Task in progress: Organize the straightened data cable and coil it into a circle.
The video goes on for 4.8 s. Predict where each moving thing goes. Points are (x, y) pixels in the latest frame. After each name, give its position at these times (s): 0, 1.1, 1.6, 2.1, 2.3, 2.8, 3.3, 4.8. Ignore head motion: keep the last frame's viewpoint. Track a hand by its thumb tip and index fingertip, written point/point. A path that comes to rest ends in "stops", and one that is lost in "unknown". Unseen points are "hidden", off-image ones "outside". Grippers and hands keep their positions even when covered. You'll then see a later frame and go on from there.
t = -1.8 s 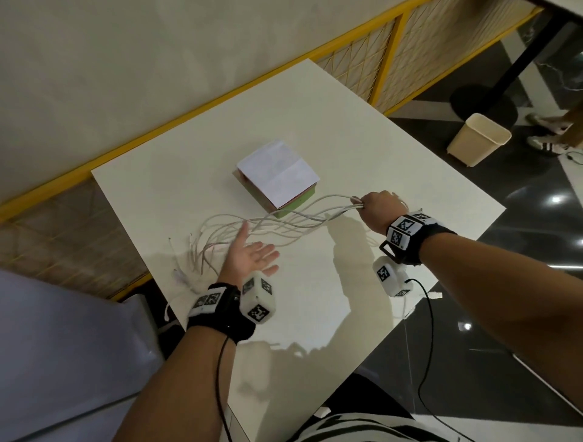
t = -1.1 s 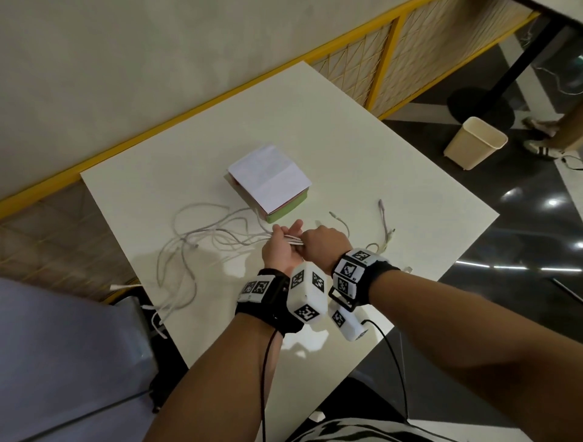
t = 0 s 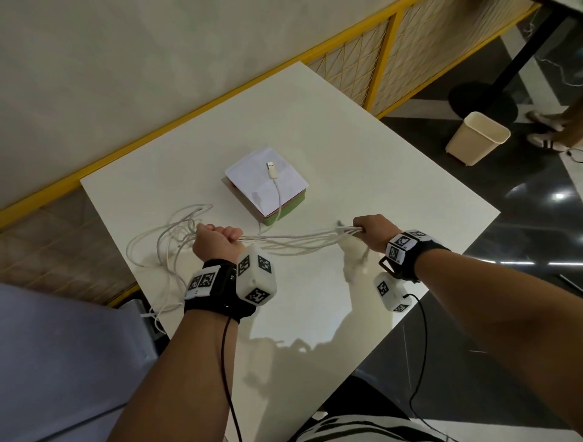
bundle of white data cables: (260, 242) (218, 244) (252, 258) (240, 259) (244, 264) (244, 277) (239, 278) (292, 265)
left hand: (218, 235)/(212, 232) (233, 243)/(231, 243) (222, 253)/(216, 254) (203, 258)/(195, 255) (204, 261)/(198, 257) (213, 268)/(209, 265) (224, 271)/(216, 269) (187, 265)/(182, 281)
right hand: (347, 232)/(359, 239) (271, 268)/(254, 227) (301, 258)/(314, 264) (346, 252)/(361, 260) (349, 256)/(370, 262) (350, 267)/(358, 265) (295, 295)/(287, 233) (337, 253)/(351, 247)

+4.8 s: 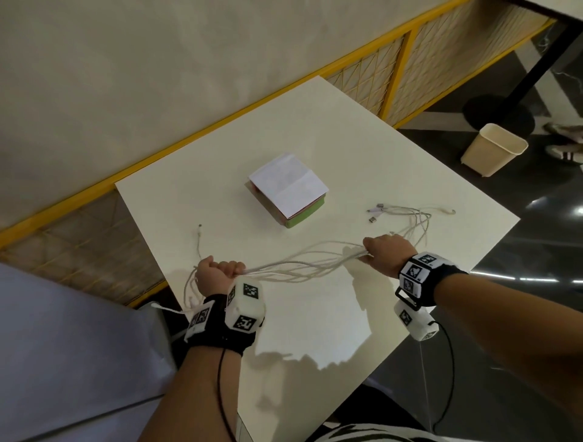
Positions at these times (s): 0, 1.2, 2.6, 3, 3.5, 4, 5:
bundle of white data cables: (314, 263) (311, 252) (297, 294) (300, 301) (326, 309) (373, 251) (375, 245)
left hand: (217, 260)/(212, 274) (221, 255)/(216, 267) (256, 272)/(256, 271) (272, 273)/(277, 268) (276, 270)/(265, 273) (233, 254)/(249, 265) (220, 264)/(211, 286)
right hand: (358, 253)/(371, 248) (316, 245)/(337, 250) (248, 266)/(243, 271) (247, 273)/(249, 274) (237, 246)/(226, 231) (278, 294)/(279, 290) (293, 283)/(316, 286)

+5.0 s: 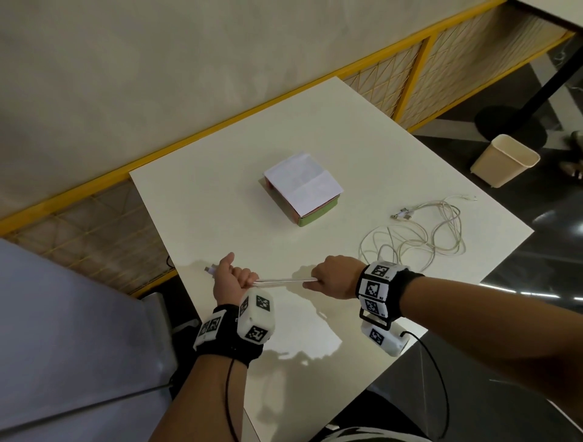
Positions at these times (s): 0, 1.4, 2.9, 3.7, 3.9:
bundle of white data cables: (392, 248) (396, 256) (414, 254) (290, 262) (291, 262)
left hand: (234, 257)/(225, 279) (238, 278)/(236, 274) (276, 264)/(279, 276) (306, 278)/(301, 272) (304, 278)/(302, 274)
right hand: (306, 281)/(328, 285) (288, 290)/(304, 290) (285, 250)/(294, 270) (286, 235)/(288, 259) (286, 236)/(280, 257)

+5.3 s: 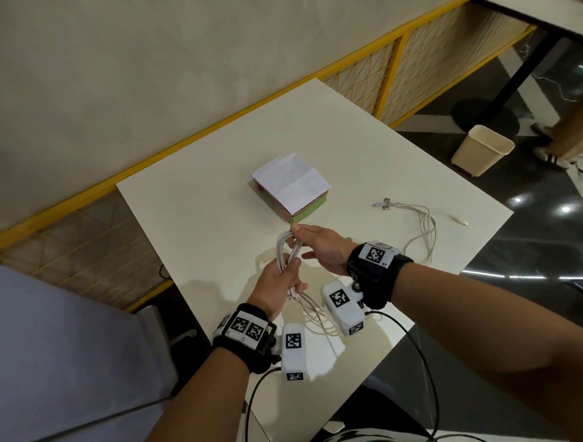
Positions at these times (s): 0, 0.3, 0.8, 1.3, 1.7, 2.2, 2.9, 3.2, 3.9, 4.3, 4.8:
bundle of white data cables: (291, 264) (282, 264) (272, 277) (285, 280) (291, 279) (295, 276) (290, 264) (290, 262) (282, 257) (267, 259) (257, 258)
left hand: (296, 258)/(297, 272) (286, 247)/(287, 264) (279, 266)/(275, 278) (265, 260)/(282, 288) (274, 258)/(299, 272) (319, 291)/(316, 281) (307, 280)/(301, 283) (297, 270)/(301, 273) (302, 270)/(313, 266) (282, 251)/(295, 245) (271, 249)/(283, 241)
right hand: (290, 223)/(287, 239) (303, 324)/(296, 311) (308, 303)/(323, 299) (304, 272)/(296, 260) (300, 258)/(280, 228) (305, 262)/(289, 256) (294, 257)/(271, 238) (301, 255)/(272, 237) (282, 256)/(269, 220) (301, 267)/(289, 254) (292, 276)/(285, 273)

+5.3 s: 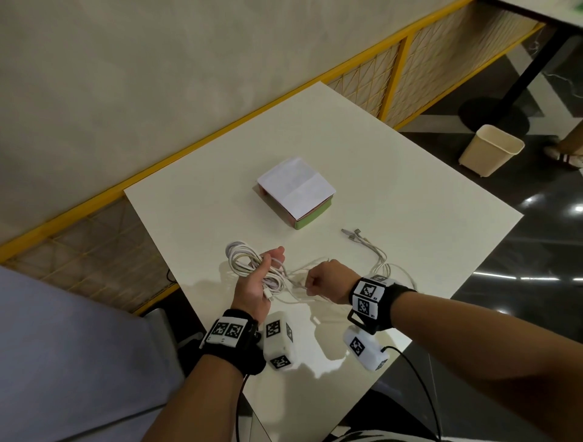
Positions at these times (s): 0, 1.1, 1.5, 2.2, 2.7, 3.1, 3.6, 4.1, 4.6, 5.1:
bundle of white data cables: (257, 267) (252, 260) (240, 267) (285, 284) (288, 290) (292, 289) (289, 279) (285, 270) (286, 258) (279, 255)
left hand: (268, 255)/(281, 251) (265, 247)/(273, 253) (255, 252)/(257, 268) (301, 281)/(293, 291) (301, 282)/(296, 292) (316, 291)/(305, 295) (298, 296)/(300, 294) (301, 286)/(299, 292) (307, 275)/(303, 275) (301, 279)/(300, 283)
right hand: (309, 290)/(308, 290) (274, 297)/(291, 310) (320, 295)/(342, 293) (289, 269)/(289, 248) (293, 273)/(287, 246) (292, 268)/(283, 242) (297, 264)/(290, 258) (292, 259)/(275, 252) (292, 250)/(271, 245) (284, 246)/(266, 235)

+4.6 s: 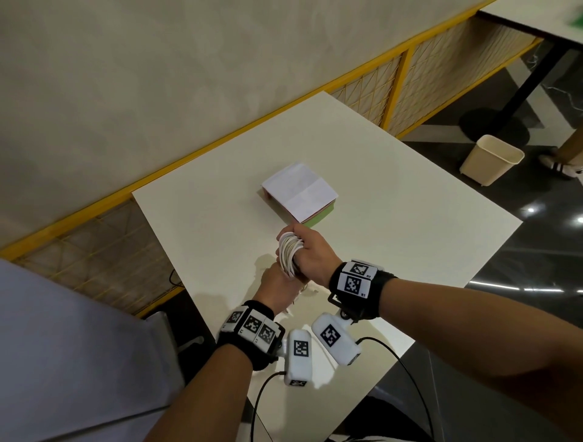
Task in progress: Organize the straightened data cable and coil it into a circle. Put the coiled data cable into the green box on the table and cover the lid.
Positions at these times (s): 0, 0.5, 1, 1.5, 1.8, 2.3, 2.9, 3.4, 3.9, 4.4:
bundle of white data cables: (290, 258) (283, 255) (265, 257) (250, 260) (272, 277) (294, 298) (285, 294) (271, 287) (273, 222) (299, 203)
left hand: (310, 274)/(306, 274) (304, 278)/(304, 282) (284, 245)/(294, 259) (271, 257)/(266, 272) (297, 283)/(281, 293) (319, 307)/(309, 310) (303, 295)/(304, 299) (288, 287)/(287, 295) (275, 232)/(272, 243) (302, 212)/(295, 216)
right hand: (296, 250)/(276, 244) (289, 246)/(271, 235) (284, 300)/(281, 293) (310, 305)/(317, 305) (312, 293)/(314, 287) (299, 294)/(300, 279) (318, 288)/(271, 263) (322, 271)/(294, 236) (339, 243)/(326, 222) (334, 233)/(318, 211)

